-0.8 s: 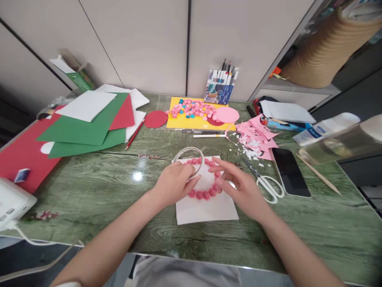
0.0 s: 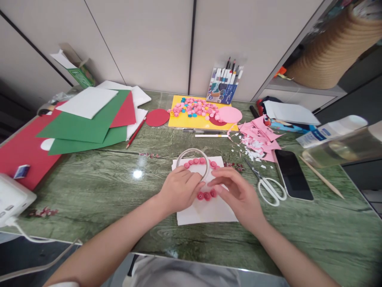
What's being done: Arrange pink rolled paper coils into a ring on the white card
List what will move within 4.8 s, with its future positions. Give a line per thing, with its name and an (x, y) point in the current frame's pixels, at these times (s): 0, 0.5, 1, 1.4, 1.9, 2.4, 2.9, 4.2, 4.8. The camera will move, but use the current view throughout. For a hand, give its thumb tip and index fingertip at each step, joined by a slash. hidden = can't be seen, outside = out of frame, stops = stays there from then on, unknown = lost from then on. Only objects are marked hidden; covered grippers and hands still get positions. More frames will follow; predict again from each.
thin roll of double-sided tape: (193, 166) (192, 166) (197, 171) stops
left hand: (203, 183)/(196, 188) (203, 180)/(196, 185) (204, 186)/(199, 189) (206, 187)/(198, 192) (208, 189)/(199, 195) stops
right hand: (216, 188)/(211, 180) (219, 186)/(218, 174) (217, 187)/(216, 175) (224, 188)/(224, 180) (222, 200)/(220, 191) (222, 201)/(218, 195) (222, 201)/(219, 194) (224, 198)/(218, 195) (226, 203)/(222, 199)

